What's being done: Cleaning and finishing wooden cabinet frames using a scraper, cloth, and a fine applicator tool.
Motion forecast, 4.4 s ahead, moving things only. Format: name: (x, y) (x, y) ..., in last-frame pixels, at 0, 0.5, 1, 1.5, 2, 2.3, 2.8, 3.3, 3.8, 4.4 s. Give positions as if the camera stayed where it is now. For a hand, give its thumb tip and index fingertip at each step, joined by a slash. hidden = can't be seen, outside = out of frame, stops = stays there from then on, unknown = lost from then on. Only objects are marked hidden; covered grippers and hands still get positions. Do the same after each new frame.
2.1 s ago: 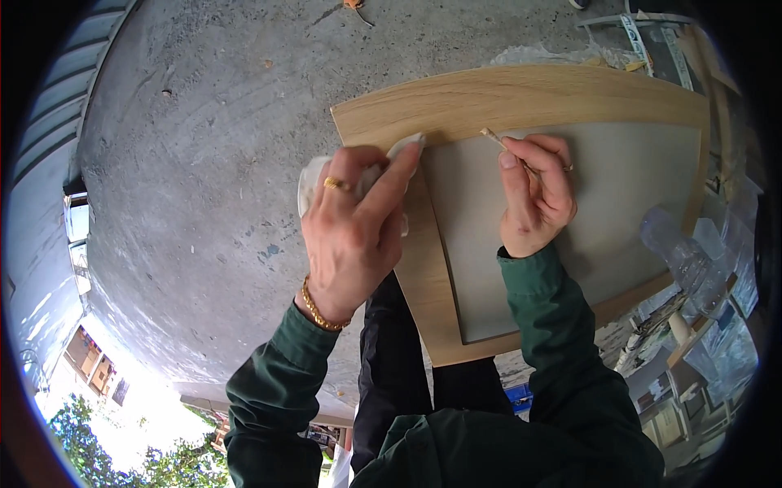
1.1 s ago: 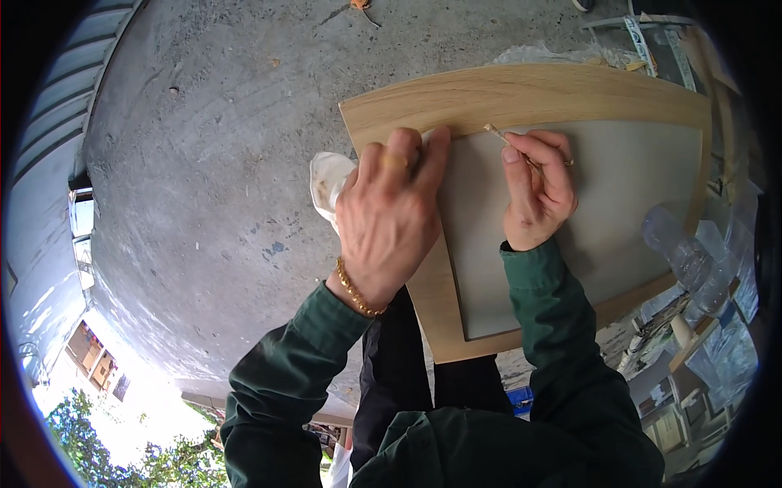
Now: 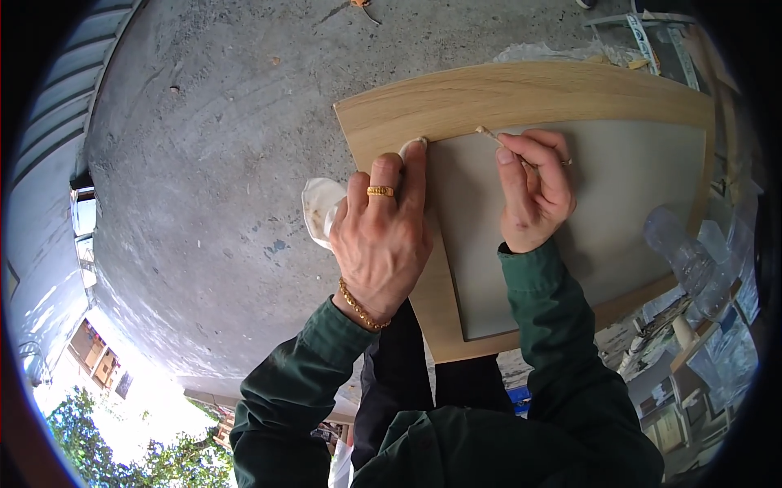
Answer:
white cloth rag: (324, 207) (329, 213) (298, 173) (321, 146) (321, 152) (301, 156) (306, 138) (328, 141) (288, 138) (254, 89)
left hand: (404, 202)/(413, 147) (401, 217)/(425, 169) (283, 115)/(295, 98) (355, 99)/(359, 93) (330, 90)/(348, 87) (287, 106)/(311, 89) (345, 102)/(357, 84) (368, 106)/(362, 102) (307, 89)/(325, 83) (335, 115)/(365, 95)

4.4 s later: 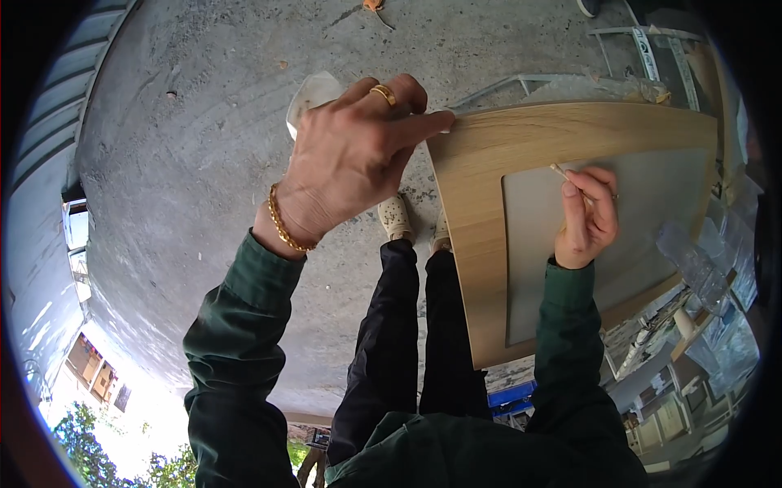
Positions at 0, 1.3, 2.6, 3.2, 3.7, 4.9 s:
white cloth rag: (314, 98) (404, 234) (445, 282) (472, 322) (454, 386) (461, 370)
thin wooden cotton-tipped applicator: (568, 179) (564, 180) (567, 174) (508, 130) (575, 194) (516, 363)
left hand: (408, 136)/(446, 119) (414, 191)/(407, 180) (447, 244)/(447, 226) (478, 302)/(461, 283) (460, 382)/(457, 372) (476, 354)/(466, 346)
right hand: (566, 184)/(571, 173) (563, 184)/(568, 173) (566, 181)/(569, 170) (509, 138)/(507, 128) (574, 209)/(570, 188) (515, 364)/(520, 361)

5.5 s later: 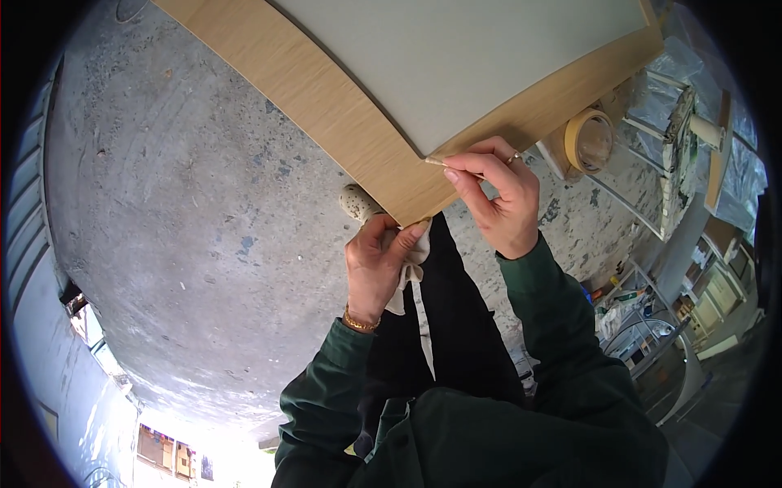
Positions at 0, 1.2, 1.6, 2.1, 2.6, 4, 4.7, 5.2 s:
white cloth rag: (412, 259) (412, 262) (413, 263) (412, 263) (412, 263) (411, 261) (388, 172) (394, 143)
thin wooden cotton-tipped applicator: (455, 167) (452, 165) (448, 165) (456, 163) (465, 161) (461, 160) (485, 146) (494, 142)
left hand: (420, 227)/(411, 227) (418, 227)/(410, 228) (419, 227)/(411, 228) (419, 226)/(413, 228) (417, 227)/(411, 226) (418, 227)/(412, 228) (380, 189)/(368, 154) (439, 153)/(428, 137)

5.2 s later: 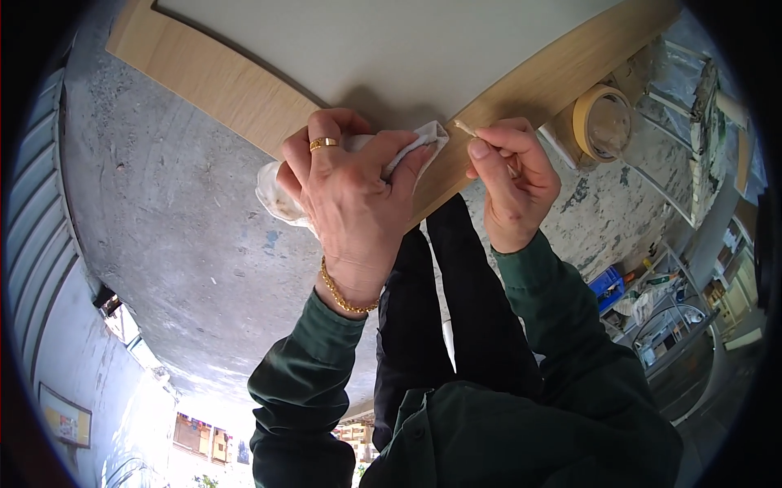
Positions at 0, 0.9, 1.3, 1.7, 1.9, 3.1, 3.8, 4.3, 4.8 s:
white cloth rag: (367, 149) (368, 150) (368, 147) (372, 154) (344, 186) (311, 219) (302, 211) (309, 210) (262, 246)
left hand: (419, 154)/(403, 139) (413, 159)/(405, 144) (388, 161)/(388, 160) (355, 151)/(347, 150) (338, 176)/(328, 171) (388, 211)/(403, 173) (384, 216)/(401, 177) (400, 210)/(406, 178) (301, 240)/(308, 212)

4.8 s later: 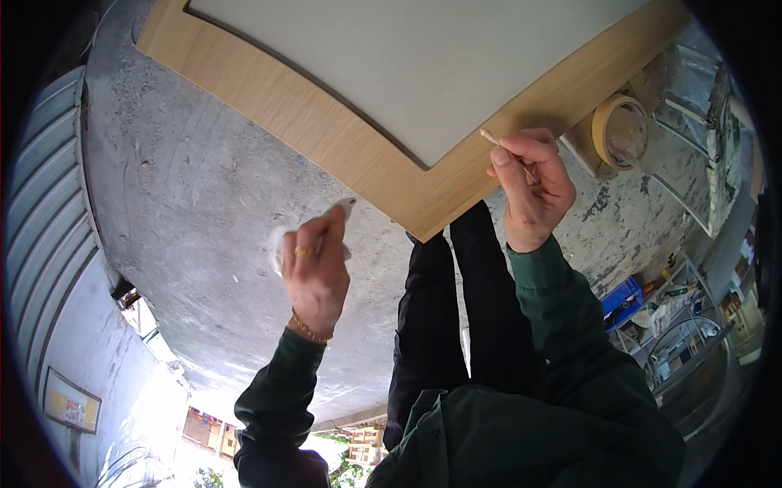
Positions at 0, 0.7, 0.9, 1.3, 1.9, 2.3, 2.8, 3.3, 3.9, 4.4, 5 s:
white cloth rag: (293, 244) (371, 231) (350, 230) (381, 221) (408, 200) (506, 126) (626, 46) (549, 83) (524, 98) stops
thin wooden cotton-tipped applicator: (503, 146) (508, 143) (512, 141) (514, 143) (672, 194) (717, 85) hidden hidden hidden hidden hidden
left hand: (332, 240)/(340, 212) (450, 202)/(445, 169) (424, 210)/(426, 175) (465, 185)/(455, 146) (484, 153)/(497, 117) unknown
right hand: (494, 156)/(503, 146) (498, 148)/(506, 140) (506, 148)/(513, 139) (507, 148)/(514, 139) (672, 203)/(677, 178) (723, 96)/(716, 80) unknown

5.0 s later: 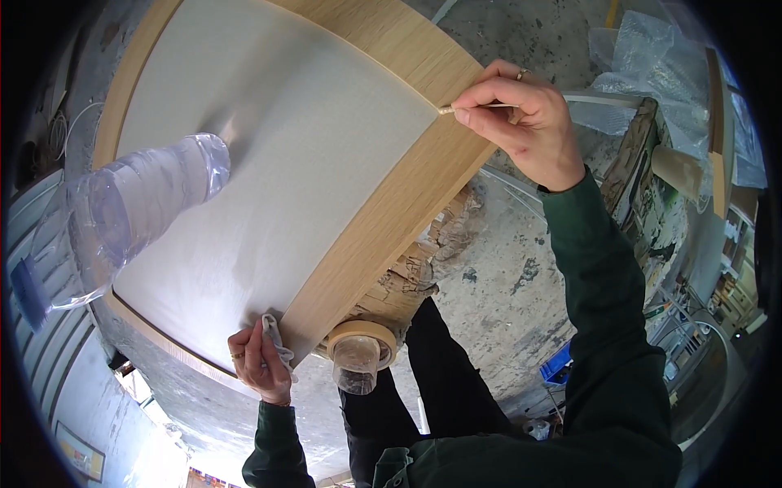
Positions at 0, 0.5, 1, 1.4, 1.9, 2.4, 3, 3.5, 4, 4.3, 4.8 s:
white cloth rag: (276, 340) (276, 340) (276, 340) (276, 340) (276, 339) (276, 340) (278, 342) (395, 160) (410, 154) (411, 153) (408, 146)
thin wooden cotton-tipped applicator: (474, 107) (475, 110) (475, 112) (468, 121) (469, 121) (474, 110) (483, 105) (498, 47) (487, 55) (477, 69) (473, 69)
right hand: (464, 111)/(465, 109) (465, 114)/(467, 112) (464, 116)/(465, 116) (456, 123)/(456, 123) (459, 121)/(460, 121) (462, 113)/(463, 113) (473, 111)/(470, 105) (499, 47)/(494, 39) (488, 55)/(479, 48) (472, 67)/(466, 59) (465, 69)/(458, 64)

